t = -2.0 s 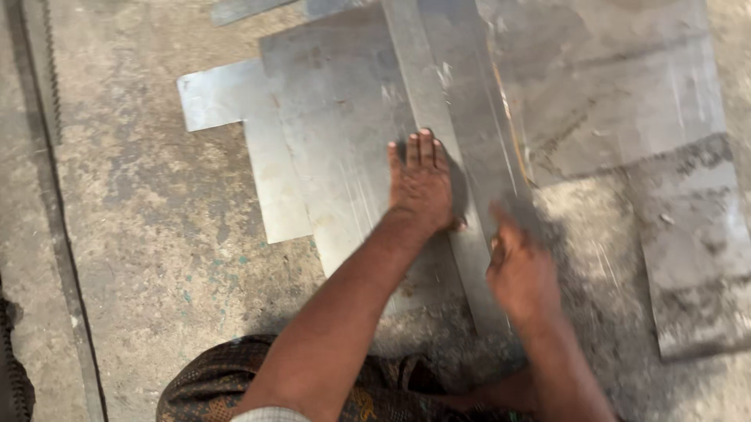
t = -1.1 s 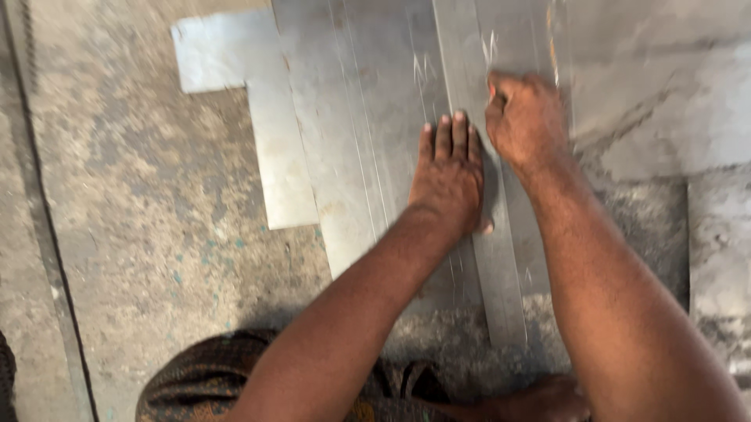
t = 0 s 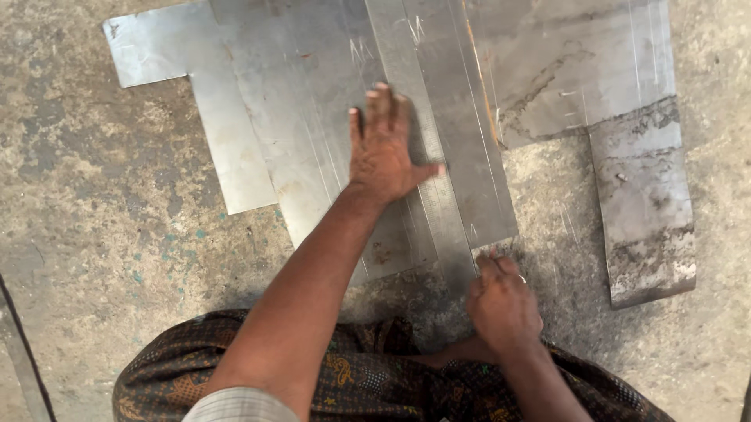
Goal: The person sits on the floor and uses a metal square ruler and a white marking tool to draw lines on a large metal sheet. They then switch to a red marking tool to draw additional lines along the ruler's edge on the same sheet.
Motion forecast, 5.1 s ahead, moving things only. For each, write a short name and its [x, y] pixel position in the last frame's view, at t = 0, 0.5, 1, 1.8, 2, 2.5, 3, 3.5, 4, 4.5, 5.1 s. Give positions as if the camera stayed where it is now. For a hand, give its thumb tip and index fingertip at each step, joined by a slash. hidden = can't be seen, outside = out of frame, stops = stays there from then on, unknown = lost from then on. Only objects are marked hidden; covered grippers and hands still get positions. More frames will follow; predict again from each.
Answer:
metal square ruler: [413, 100] [417, 116] [415, 113] [415, 112] [412, 110] [413, 108] [416, 107] [415, 106] [414, 90] [415, 81] [405, 62]
red marking tool: hidden hidden hidden hidden hidden hidden hidden hidden hidden [492, 181] outside
left hand: [441, 166]/[389, 92] [445, 131]/[381, 82] stops
right hand: [478, 270]/[484, 254] [455, 281]/[484, 248] [452, 283]/[483, 248] [449, 284]/[480, 251] [450, 282]/[482, 249] [451, 280]/[482, 250] [450, 279]/[476, 252] [449, 279]/[476, 251] [451, 276]/[477, 252] [487, 204]/[484, 188] [421, 12]/[417, 1]

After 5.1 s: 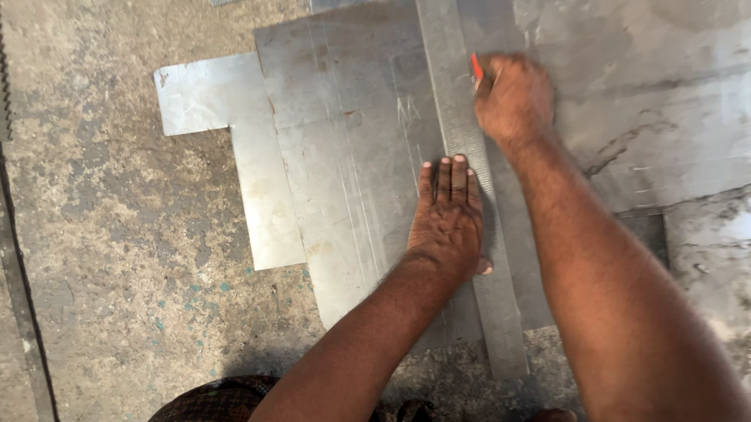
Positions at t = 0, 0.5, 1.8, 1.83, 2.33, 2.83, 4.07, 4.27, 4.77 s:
metal square ruler: [462, 138] [462, 133] [473, 191] [474, 191] [492, 173] [487, 156] [487, 97] [484, 88] [497, 114]
rectangular metal sheet: [399, 166] [399, 166] [399, 166] [399, 166] [399, 166] [399, 166] [422, 117] [418, 111] [374, 158]
red marking tool: [476, 67] [478, 102] [526, 344] [528, 344] [541, 338] [526, 336] [520, 307] [518, 302] [618, 376]
left hand: [487, 270]/[469, 171] [480, 264]/[465, 162] [355, 304]/[270, 287] [351, 299]/[268, 285] [347, 243]/[286, 242] [333, 193]/[282, 196] outside outside [141, 48]/[161, 56]
right hand: [484, 83]/[480, 71] [488, 105]/[481, 83] [504, 378]/[540, 336] [505, 378]/[541, 336] [511, 366]/[543, 328] [503, 359]/[539, 322] [486, 320]/[533, 295] [483, 316]/[525, 296] [518, 341]/[543, 300]

